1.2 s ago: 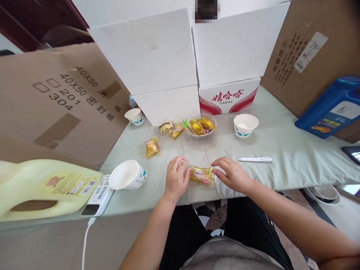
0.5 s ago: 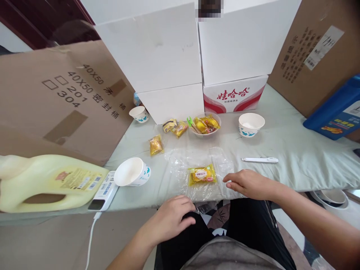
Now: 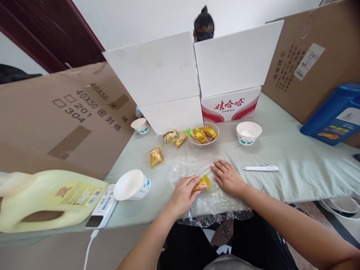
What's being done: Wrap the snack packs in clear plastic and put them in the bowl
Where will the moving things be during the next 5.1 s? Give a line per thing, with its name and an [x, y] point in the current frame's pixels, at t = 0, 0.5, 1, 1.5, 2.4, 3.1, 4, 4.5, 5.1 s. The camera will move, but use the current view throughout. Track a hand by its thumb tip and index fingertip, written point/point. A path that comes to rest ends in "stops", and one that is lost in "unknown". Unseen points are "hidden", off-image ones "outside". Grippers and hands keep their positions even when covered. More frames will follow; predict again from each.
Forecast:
yellow snack pack: [201, 184] [207, 133] [205, 139] stops
clear plastic wrap sheet: [209, 194] [209, 193] [209, 192] [209, 185] [204, 181] [210, 183] [203, 188] [208, 192] [209, 192]
left hand: [198, 191]/[203, 179] [206, 138]/[206, 136] [214, 170]/[214, 167] [182, 183]/[184, 178] [176, 178]/[174, 171] [209, 196]/[208, 177] [182, 210]/[183, 199] [181, 208]/[182, 201] [190, 206]/[191, 189]

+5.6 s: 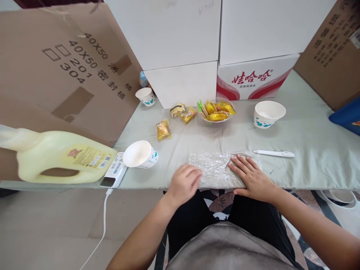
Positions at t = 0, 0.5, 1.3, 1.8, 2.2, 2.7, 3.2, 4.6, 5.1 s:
clear plastic wrap sheet: [217, 170] [222, 171] [223, 162] [223, 161] [223, 160] [233, 176] [223, 165] [218, 156] [226, 170]
left hand: [199, 175]/[203, 173] [200, 187]/[200, 164] [195, 158]/[197, 154] [195, 155]/[194, 150] [216, 178]/[210, 158] [222, 168]/[220, 157] [213, 164]/[218, 160] [216, 157]/[219, 153] [222, 169]/[226, 157]
right hand: [232, 191]/[228, 165] [250, 191]/[244, 169] [253, 162]/[253, 156] [249, 154]/[252, 150] [236, 179]/[240, 155] [265, 202]/[254, 200] [228, 159]/[221, 159] [220, 172]/[216, 162] [233, 187]/[226, 185]

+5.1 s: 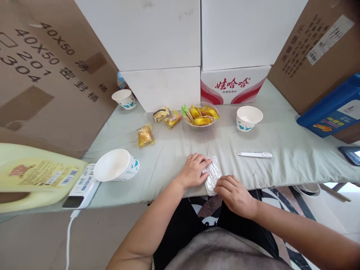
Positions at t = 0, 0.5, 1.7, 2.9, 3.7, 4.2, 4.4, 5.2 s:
clear plastic wrap sheet: [212, 175] [207, 164] hidden hidden hidden hidden hidden hidden
yellow snack pack: [173, 119] [173, 119] [173, 119] hidden [206, 166] stops
clear plastic wrap sheet: [173, 119] [173, 119] [173, 119] hidden [208, 166] [210, 167] [197, 164] [202, 179]
left hand: [208, 174]/[212, 161] [199, 166]/[205, 150] [197, 160]/[201, 158] unknown
right hand: [220, 192]/[213, 191] [206, 158]/[205, 156] [244, 120]/[243, 120] [249, 159]/[245, 153] [221, 167]/[213, 164] [218, 168]/[216, 162] [228, 164]/[225, 163] [228, 199]/[229, 198]

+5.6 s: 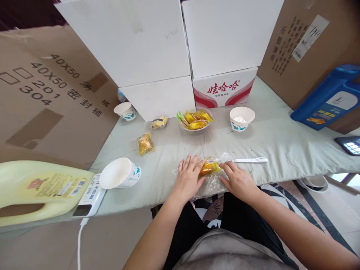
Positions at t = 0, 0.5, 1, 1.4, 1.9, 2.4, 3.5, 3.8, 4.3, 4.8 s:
yellow snack pack: [209, 168] [201, 171] [209, 99] [195, 112] stops
clear plastic wrap sheet: [209, 181] [205, 182] [217, 171] [213, 172] [207, 176] [206, 173] [204, 166] [197, 168] [204, 179] [207, 171]
left hand: [203, 174]/[205, 162] [185, 160]/[188, 155] [200, 174]/[199, 166] [199, 175]/[200, 167] [190, 170]/[185, 160] [179, 205]/[185, 201] [203, 176]/[201, 160] [186, 163]/[184, 154] [176, 199]/[180, 194] [178, 171]/[179, 165]
right hand: [221, 175]/[219, 168] [207, 174]/[201, 164] [213, 99]/[213, 97] [191, 110]/[194, 110] [213, 161]/[213, 149] [241, 191]/[233, 186] [219, 156]/[220, 148] [208, 177]/[205, 158] [239, 190]/[231, 187] [237, 165]/[236, 158]

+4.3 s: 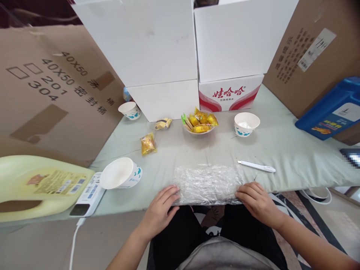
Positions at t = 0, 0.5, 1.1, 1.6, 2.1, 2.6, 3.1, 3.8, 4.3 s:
clear plastic wrap sheet: [207, 184] [210, 176] [211, 176] [225, 200] [209, 179] [210, 179] [211, 179] [203, 175] [209, 174]
left hand: [176, 204]/[181, 199] [180, 174]/[181, 168] [206, 193]/[197, 173] [213, 185]/[213, 179] [199, 186]/[200, 176] [203, 172]/[202, 174] [201, 175]/[208, 167] [198, 174]/[205, 162] [202, 175]/[202, 173]
right hand: [242, 198]/[234, 194] [240, 171]/[240, 164] [221, 196]/[226, 169] [251, 217]/[244, 219] [206, 165]/[201, 163] [207, 160]/[207, 154] [220, 207]/[211, 192] [207, 175]/[203, 174] [216, 161]/[215, 160]

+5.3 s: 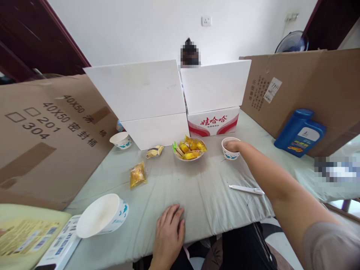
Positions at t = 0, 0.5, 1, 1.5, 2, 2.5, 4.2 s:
white paper cup with teal print: [231, 150] [241, 146] [248, 126] [248, 126] [248, 126] [248, 126] hidden
bowl of yellow snack packs: [190, 151] [190, 151] [190, 151] [198, 150] [259, 136] [246, 127] hidden
left hand: [181, 219]/[183, 210] [181, 221]/[183, 210] [179, 221]/[182, 210] [180, 220]/[183, 210] [180, 220]/[183, 210] [160, 196]/[166, 179] [121, 151]/[123, 149]
right hand: [223, 148]/[224, 145] [238, 156]/[239, 157] [226, 141]/[226, 137] [208, 158]/[209, 157] [262, 143]/[266, 143] [215, 174]/[214, 174] [169, 208]/[168, 211]

